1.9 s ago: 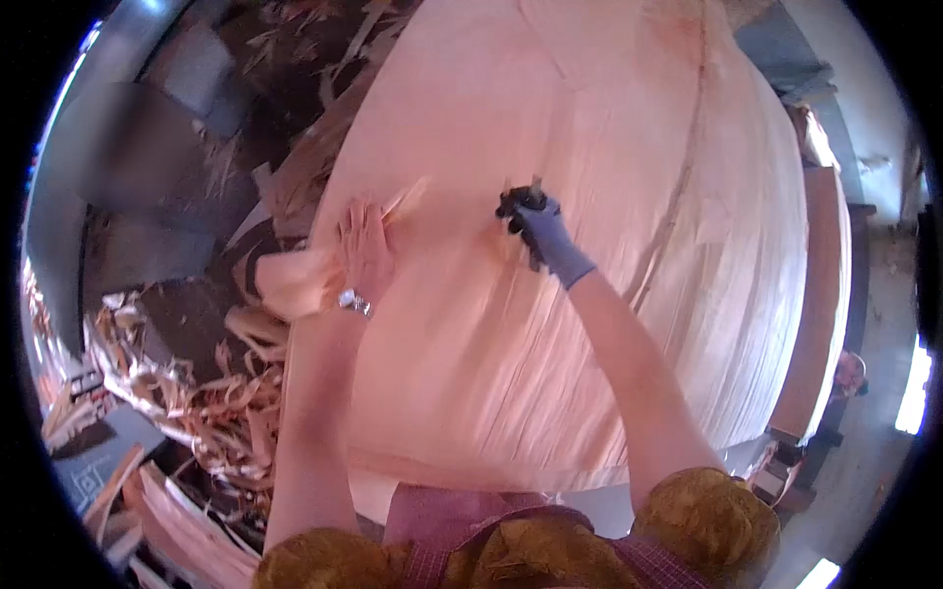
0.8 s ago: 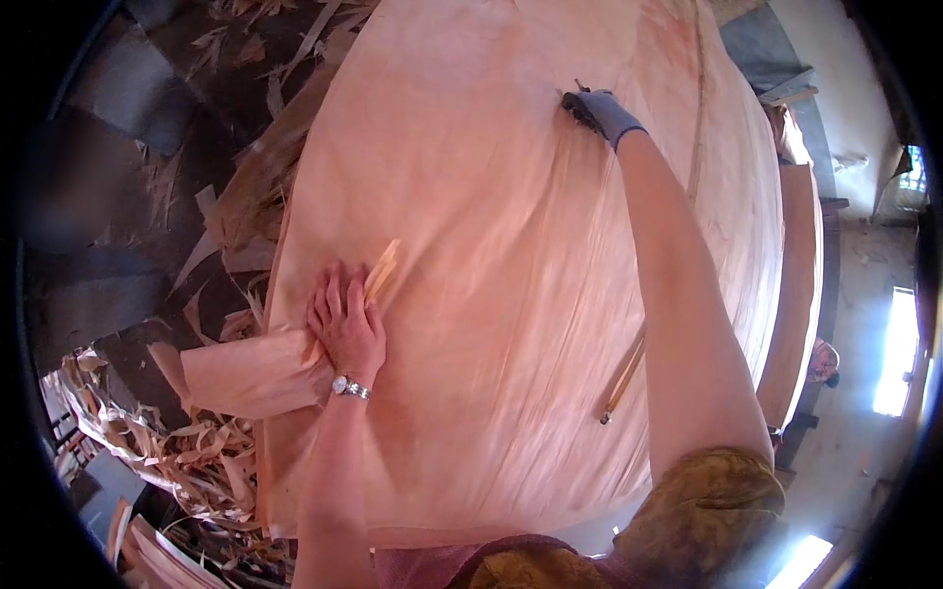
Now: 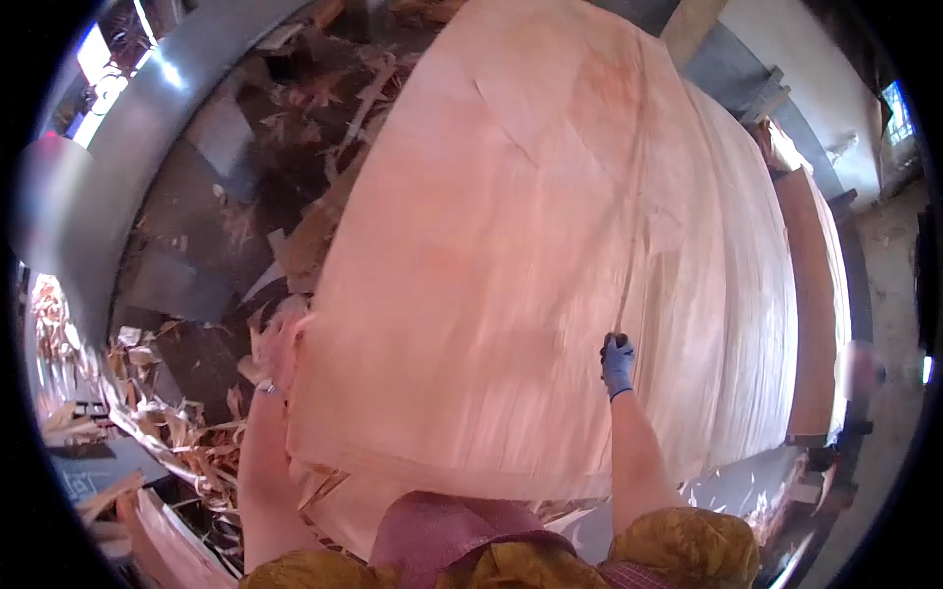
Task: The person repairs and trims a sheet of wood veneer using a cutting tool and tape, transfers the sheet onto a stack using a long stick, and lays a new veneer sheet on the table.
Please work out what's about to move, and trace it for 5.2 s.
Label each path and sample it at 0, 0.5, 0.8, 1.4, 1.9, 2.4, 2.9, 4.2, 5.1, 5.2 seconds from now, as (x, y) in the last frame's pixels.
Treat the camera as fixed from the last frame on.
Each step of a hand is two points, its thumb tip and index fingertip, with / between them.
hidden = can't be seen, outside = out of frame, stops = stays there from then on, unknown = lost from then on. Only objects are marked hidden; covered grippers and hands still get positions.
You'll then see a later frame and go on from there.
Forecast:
small utility knife: (609, 348) (555, 510) (453, 482) (272, 454) (116, 285) (40, 226) hidden (80, 203) (76, 195) (72, 185)
long bamboo stick: (637, 206) (616, 301) (522, 226) (385, 244) (168, 102) hidden hidden (82, 141) stops
bunch of veneer scraps: (276, 336) outside (285, 586) (111, 468) (52, 379) hidden hidden hidden hidden hidden
left hand: (294, 333)/(294, 316) outside (286, 577)/(276, 574) (116, 463)/(111, 456) (83, 415)/(86, 421) unknown
right hand: (608, 332)/(608, 342) (557, 494)/(551, 498) (456, 461)/(454, 478) (270, 428)/(268, 434) (110, 247)/(115, 251) unknown

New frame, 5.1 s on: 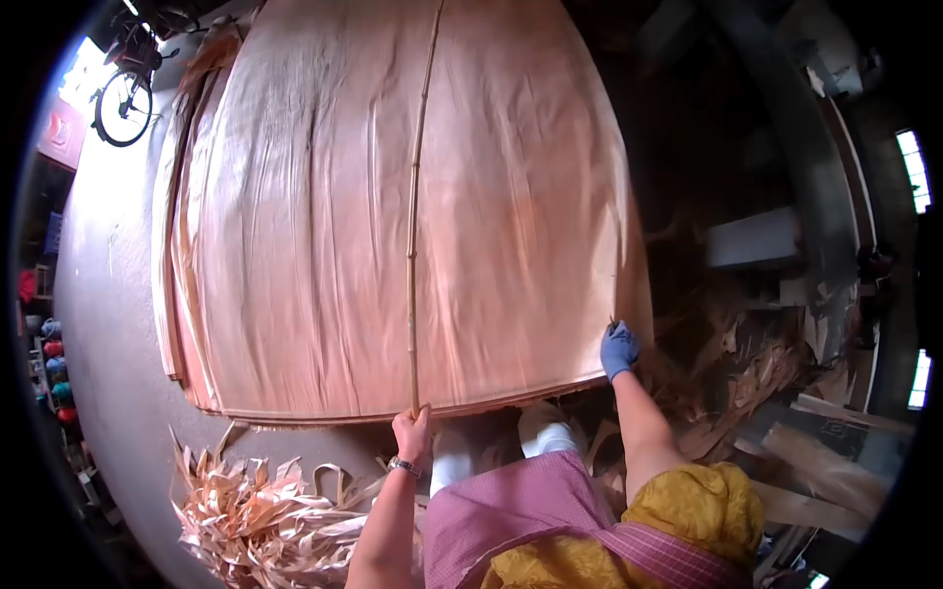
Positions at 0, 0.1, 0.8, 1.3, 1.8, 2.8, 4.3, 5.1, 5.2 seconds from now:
small utility knife: (613, 330) (605, 324) (554, 360) (509, 389) (513, 462) (804, 445) hidden hidden hidden
large veneer sheet with a hole: (405, 206) (407, 192) (336, 195) (330, 158) (287, 110) (726, 215) (847, 173) stops
left hand: (426, 405)/(422, 418) (424, 395)/(419, 409) (457, 417)/(444, 404) (459, 431)/(465, 430) (487, 482)/(503, 478) (689, 469)/(684, 462) (851, 270)/(848, 276) (835, 277)/(831, 283) (833, 280)/(830, 285)
right hand: (611, 326)/(616, 328) (597, 319)/(601, 313) (334, 353)/(333, 325) (499, 379)/(502, 380) (486, 463)/(485, 455) (807, 430)/(804, 436) (879, 261)/(878, 261) (847, 264)/(844, 266) (854, 267)/(852, 271)

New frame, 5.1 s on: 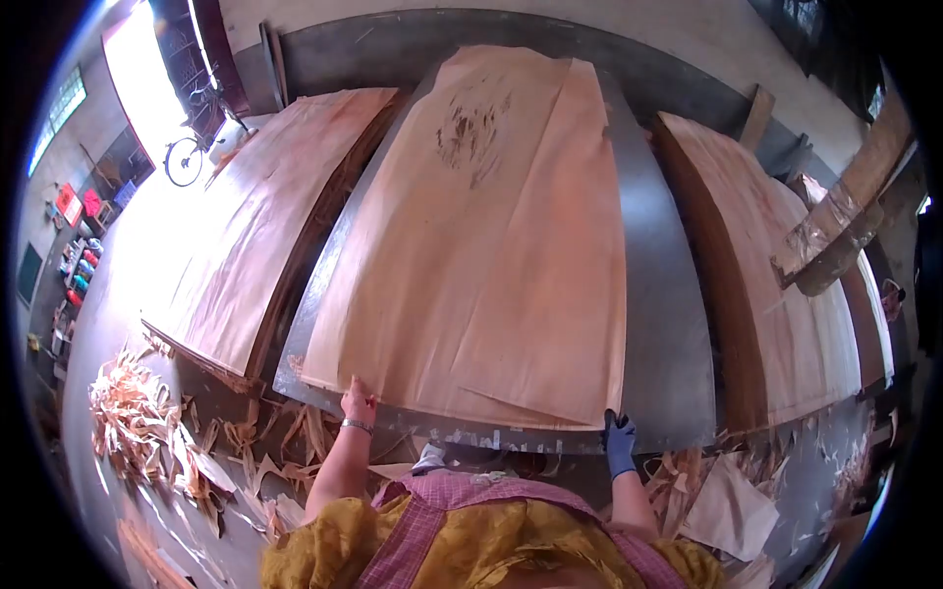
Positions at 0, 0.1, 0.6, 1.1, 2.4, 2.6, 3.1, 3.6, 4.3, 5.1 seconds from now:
long bamboo stick: hidden hidden hidden hidden (659, 435) (697, 305) (580, 318) (557, 278) hidden hidden
large veneer sheet with a hole: (494, 236) (494, 238) (476, 238) (470, 232) (525, 248) (543, 257) (555, 273) (553, 211) stops
left hand: (353, 372)/(357, 383) (355, 377)/(358, 386) (327, 360)/(331, 369) (330, 361)/(334, 369) (331, 364)/(340, 376) (370, 374)/(378, 390) (412, 387)/(414, 396) (462, 407)/(460, 420) (722, 423)/(724, 412) (708, 373)/(700, 358)
right hand: (607, 413)/(614, 420) (607, 418)/(615, 428) (583, 413)/(593, 420) (589, 406)/(597, 415) (647, 470)/(647, 479) (662, 486)/(664, 494) (587, 417)/(584, 426) (579, 483)/(581, 486) (700, 530)/(695, 534) (702, 509)/(701, 511)

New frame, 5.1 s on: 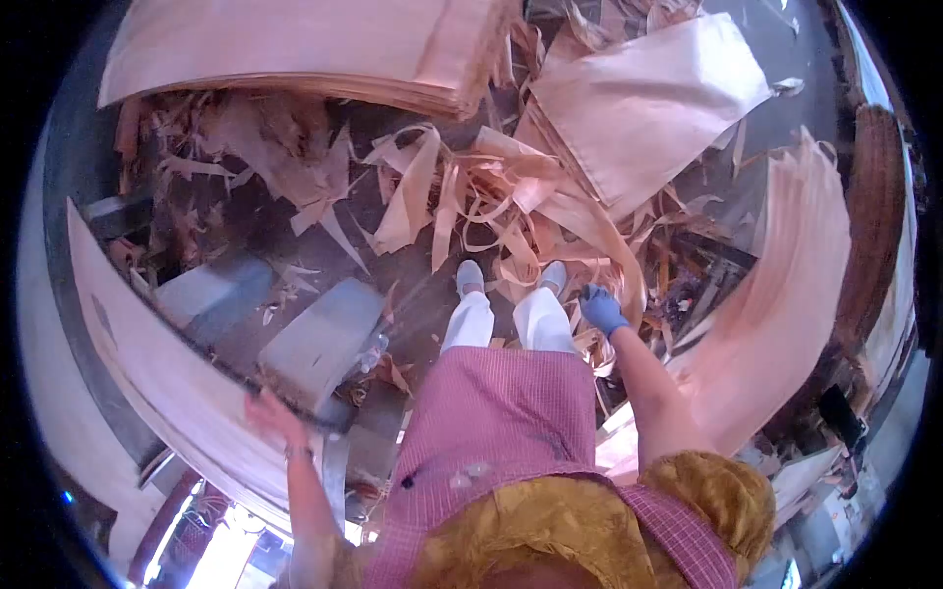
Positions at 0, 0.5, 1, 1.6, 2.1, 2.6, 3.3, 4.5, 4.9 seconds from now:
small utility knife: hidden hidden hidden hidden (568, 270) (254, 454) hidden (99, 233) (121, 249)
small rectangular veneer piece: (648, 106) (648, 106) (648, 106) (623, 121) (654, 117) (219, 302) (163, 403) hidden hidden
long veneer offcut strip: (567, 199) (567, 199) (536, 227) (538, 186) hidden hidden hidden hidden hidden
left hand: (264, 389)/(247, 395) (250, 403)/(239, 404) (252, 397)/(244, 400) (251, 382)/(243, 386) (370, 369)/(355, 350) (223, 400)/(228, 375) unknown
right hand: (582, 296)/(587, 289) (602, 239)/(609, 235) (589, 261)/(594, 258) (602, 199)/(605, 197) (555, 277)/(551, 269) (271, 480)/(248, 441) (132, 219)/(126, 162) (99, 239)/(100, 231) (120, 258)/(124, 255)

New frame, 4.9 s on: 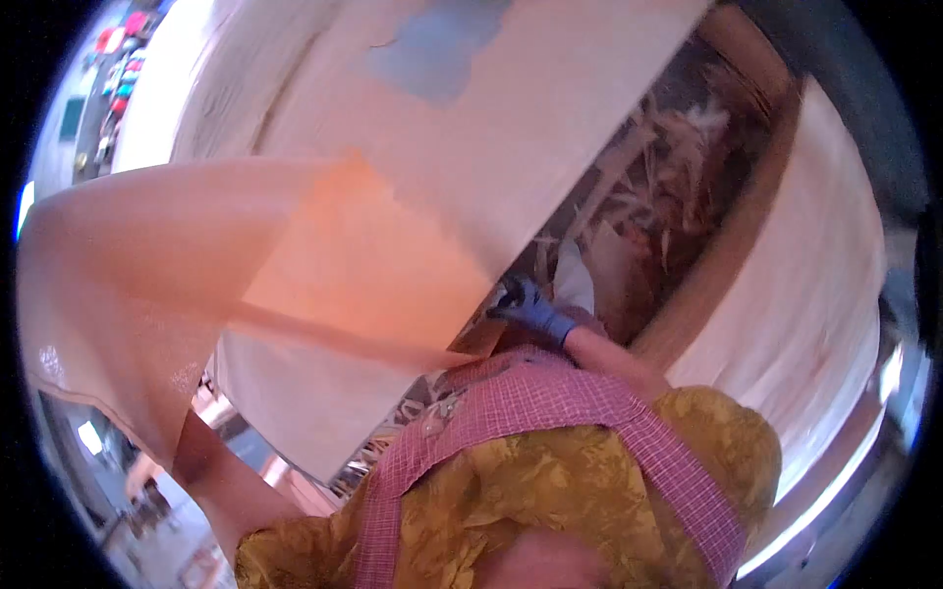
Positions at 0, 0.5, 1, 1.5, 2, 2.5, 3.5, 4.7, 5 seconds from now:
small utility knife: (508, 294) (610, 221) outside outside outside outside hidden outside outside
small rectangular veneer piece: hidden (303, 223) (383, 85) (343, 93) (363, 61) (367, 30) outside (250, 42) (261, 30)
right hand: (493, 307)/(502, 274) (602, 232)/(601, 218) outside outside (511, 12)/outside outside unknown

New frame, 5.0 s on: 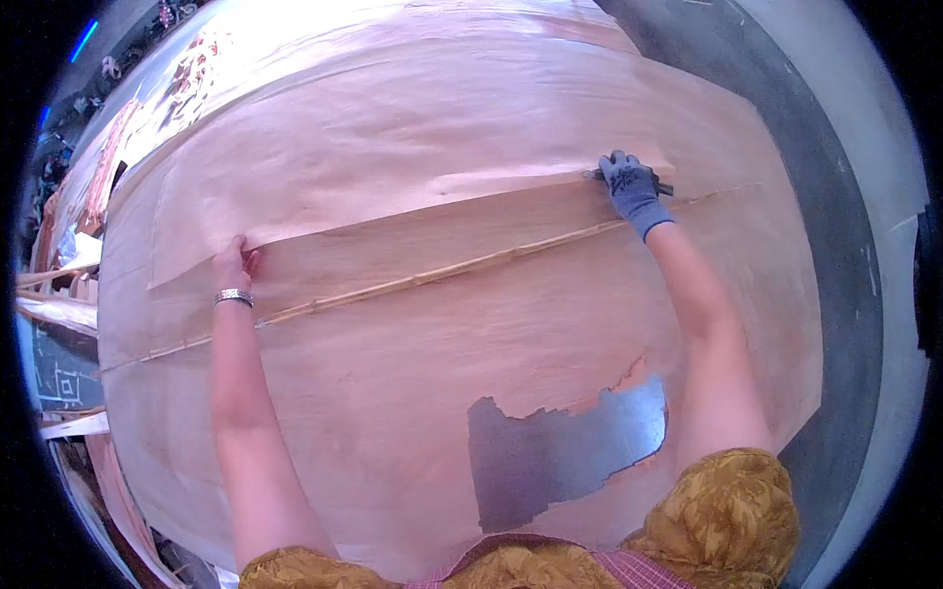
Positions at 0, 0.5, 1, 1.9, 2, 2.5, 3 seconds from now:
small utility knife: (631, 181) (674, 322) (698, 368) (696, 362) (693, 357) outside outside
small rectangular veneer piece: (390, 155) (382, 152) (403, 140) (320, 189) (320, 189) hidden hidden
left hand: (242, 232)/(243, 238) (251, 251)/(259, 256) (298, 218)/(301, 226) (276, 556)/(283, 551) outside outside outside
right hand: (609, 173)/(608, 167) (643, 316)/(656, 288) (691, 361)/(699, 343) (689, 359)/(697, 342) (684, 350)/(689, 335) outside outside

